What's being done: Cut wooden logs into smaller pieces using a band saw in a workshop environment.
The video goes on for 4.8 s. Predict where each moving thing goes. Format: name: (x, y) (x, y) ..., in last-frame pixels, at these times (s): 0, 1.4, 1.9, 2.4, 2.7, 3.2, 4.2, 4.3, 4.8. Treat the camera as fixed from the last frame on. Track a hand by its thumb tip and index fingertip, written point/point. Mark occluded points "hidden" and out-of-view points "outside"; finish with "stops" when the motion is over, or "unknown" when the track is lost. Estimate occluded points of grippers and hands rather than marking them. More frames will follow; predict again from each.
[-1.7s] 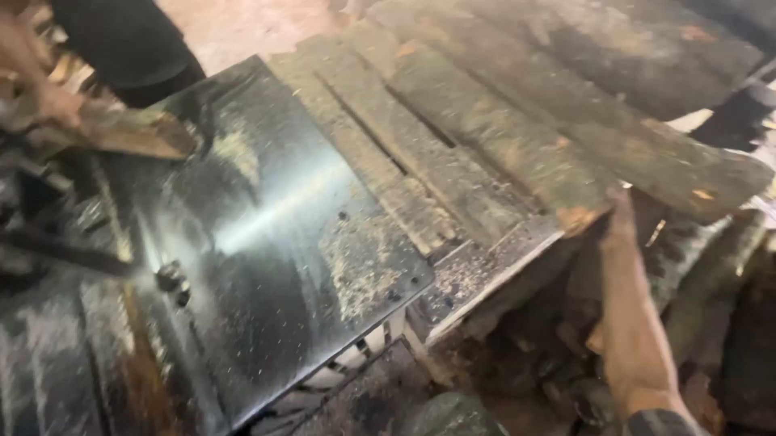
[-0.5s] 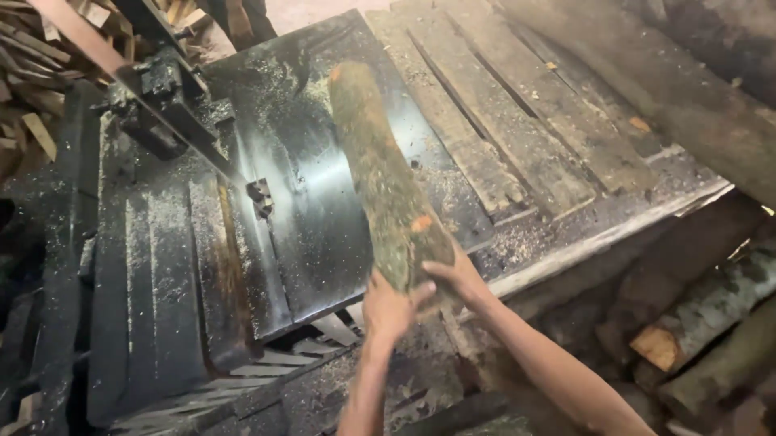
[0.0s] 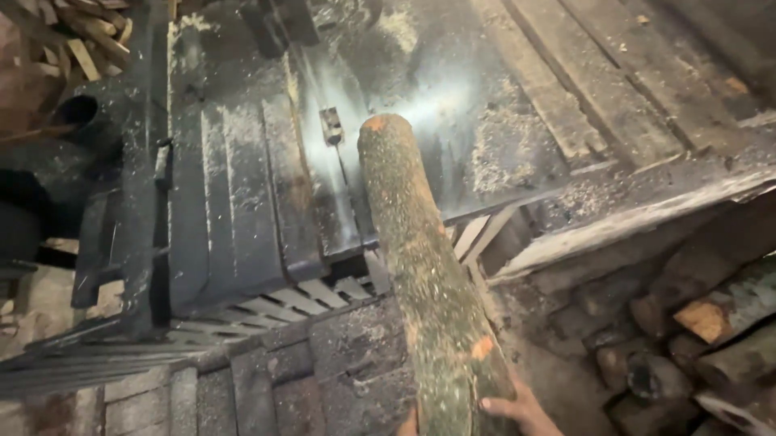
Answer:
thick straight log with greenish bark: (427, 279) (378, 226) (363, 202) (347, 173) (349, 175) (355, 180) (341, 67) (343, 59) (343, 9)
right hand: (486, 398)/(487, 357) (431, 344)/(443, 307) (412, 307)/(424, 276) (391, 261)/(404, 236) (385, 236)/(400, 214) (374, 183)/(384, 171) (354, 87)/(356, 91) (355, 76)/(360, 79) (440, 58)/(443, 73)

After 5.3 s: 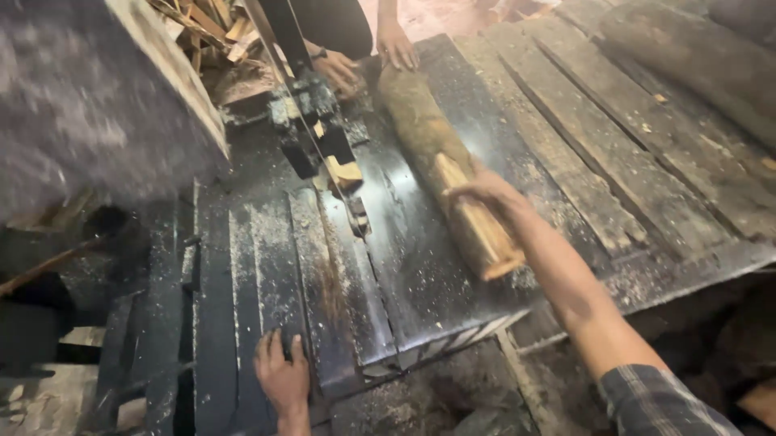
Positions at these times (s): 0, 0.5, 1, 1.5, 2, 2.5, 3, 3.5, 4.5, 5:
thick straight log with greenish bark: (446, 167) (452, 355) (448, 393) (416, 350) (405, 333) (385, 312) (387, 312) (393, 318) (379, 251) (372, 217)
left hand: (295, 337)/(277, 329) outside/(460, 416) outside outside outside/(412, 435) outside/(388, 403) (421, 412)/(376, 364) (401, 359)/(365, 317) (398, 321)/(364, 302) (370, 273)/(351, 265)
right hand: (453, 192)/(476, 156) outside/(499, 371) outside outside/(483, 427) outside/(475, 409) outside/(452, 374) (430, 405)/(438, 339) (412, 348)/(424, 297) (415, 302)/(420, 276) (402, 253)/(407, 232)

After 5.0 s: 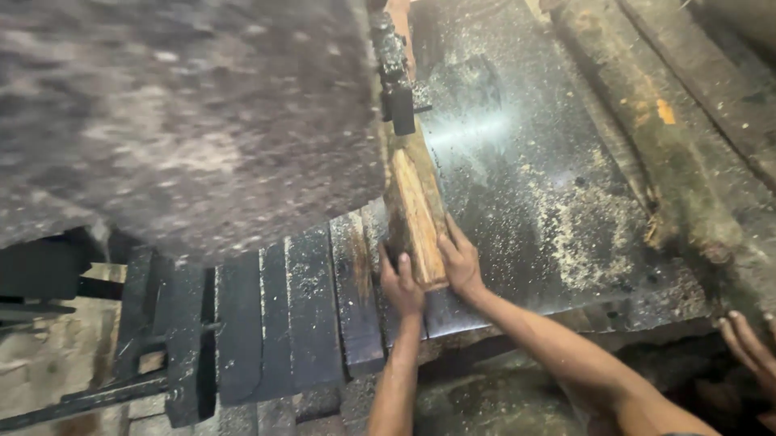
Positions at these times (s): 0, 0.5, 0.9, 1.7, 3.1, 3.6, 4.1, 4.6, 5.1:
thick straight log with greenish bark: (415, 194) (412, 158) (406, 104) (467, 129) outside (295, 332) (321, 288) (339, 342) (315, 314)
left hand: (407, 256)/(385, 242) (334, 304)/(297, 297) (341, 309)/(310, 298) (338, 327)/(309, 317) unknown
right hand: (443, 238)/(450, 216) (432, 184)/(439, 167) (423, 125)/(416, 118) (463, 161)/(502, 115) outside/(441, 380) (408, 408)/(437, 333) (391, 327)/(420, 269) (399, 361)/(424, 309) (414, 387)/(431, 347)

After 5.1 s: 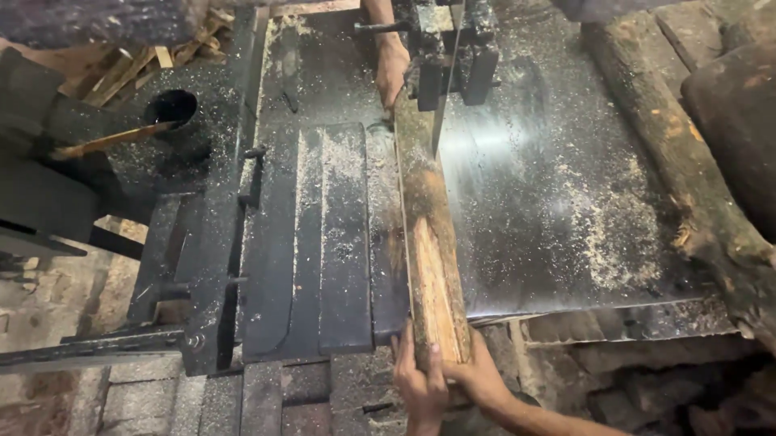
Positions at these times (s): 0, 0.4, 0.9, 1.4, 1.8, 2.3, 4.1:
thick straight log with greenish bark: (429, 236) (433, 177) (452, 140) (553, 64) (553, 64) (553, 64) hidden
crooked log with branch stub: hidden hidden hidden (640, 183) (636, 198) (573, 256) (369, 290)
left hand: (434, 347)/(410, 321) (423, 272)/(403, 260) (398, 183)/(397, 194) (397, 252)/(376, 223) (487, 309)/(463, 280) outside/(526, 428) unknown
right hand: (439, 360)/(454, 326) (429, 290)/(442, 271) (445, 245)/(435, 214) (739, 338)/(755, 325) (615, 355)/(643, 341) (565, 405)/(550, 377) (316, 359)/(331, 333)

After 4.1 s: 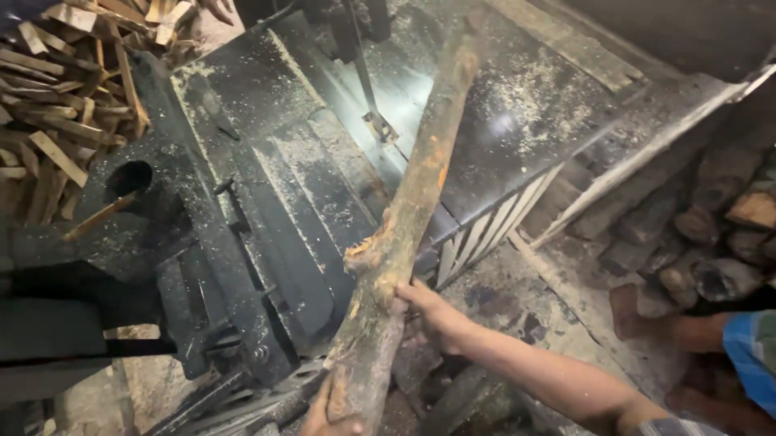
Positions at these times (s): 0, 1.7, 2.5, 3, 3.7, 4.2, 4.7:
crooked log with branch stub: (406, 224) (419, 234) (509, 206) (473, 183) (455, 156) (439, 128) (427, 110)
right hand: (398, 287)/(395, 276) (457, 248)/(439, 239) (551, 307)/(550, 239) (522, 277)/(515, 220) (496, 245)/(492, 193) (472, 214)/(472, 165) (451, 180)/(450, 138)

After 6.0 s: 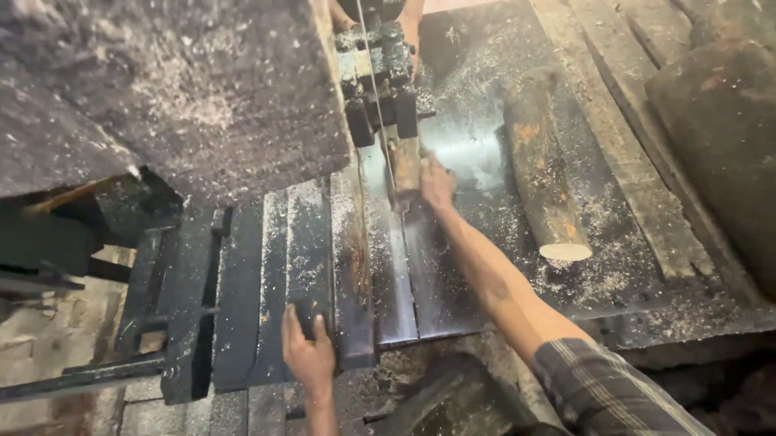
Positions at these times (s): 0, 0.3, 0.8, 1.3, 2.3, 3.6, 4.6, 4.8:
crooked log with branch stub: (404, 139) (408, 59) (460, 138) (438, 283) (410, 275) (393, 199) (403, 85) (403, 85)
short curved log with orange mark: (542, 167) (542, 167) (542, 167) (542, 167) (542, 167) (542, 167) (524, 191) (466, 280)
left hand: (321, 315)/(295, 304) (316, 317)/(292, 306) (315, 312)/(290, 301) (465, 417)/(426, 358) (435, 385)/(419, 350) (418, 278)/(406, 254) (462, 372)/(445, 342) (474, 398)/(449, 351)
right hand: (425, 164)/(430, 150) (470, 190)/(477, 178) (481, 198)/(514, 165) (450, 384)/(479, 332) (430, 376)/(455, 319) (423, 248)/(432, 227) (512, 253)/(556, 199) (466, 371)/(499, 304)

